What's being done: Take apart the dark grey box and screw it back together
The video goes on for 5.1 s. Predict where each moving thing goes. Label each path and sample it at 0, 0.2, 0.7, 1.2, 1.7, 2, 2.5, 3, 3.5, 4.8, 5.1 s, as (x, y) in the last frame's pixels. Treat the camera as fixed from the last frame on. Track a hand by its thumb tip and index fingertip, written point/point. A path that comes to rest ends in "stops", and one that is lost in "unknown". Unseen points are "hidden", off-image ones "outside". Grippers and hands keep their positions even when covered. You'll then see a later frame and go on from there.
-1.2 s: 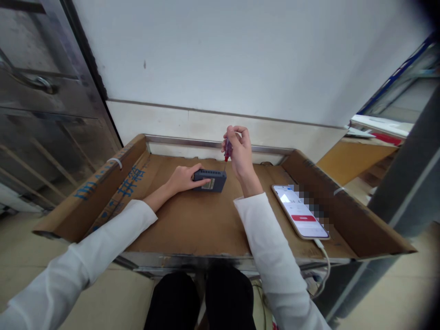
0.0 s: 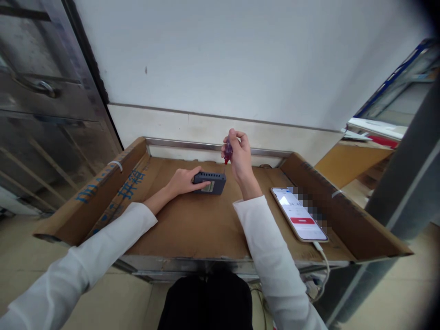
right hand: (232, 129)/(232, 136) (236, 127)/(234, 137) (244, 126)/(237, 136) (240, 125)/(240, 138) (232, 128)/(237, 137) (229, 129)/(227, 139) (230, 129)/(229, 137) (239, 128)/(229, 138) (233, 129)/(236, 137) (242, 125)/(228, 137) (233, 128)/(235, 141)

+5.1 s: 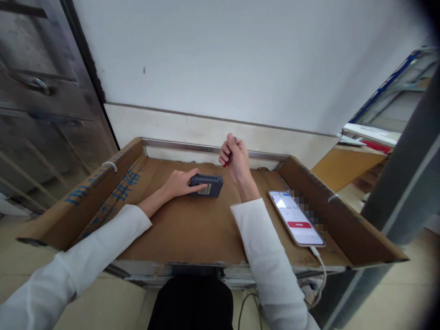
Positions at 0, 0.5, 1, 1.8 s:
right hand: (231, 130)/(232, 143) (242, 127)/(226, 143) (226, 134)/(235, 142) (238, 131)/(230, 139)

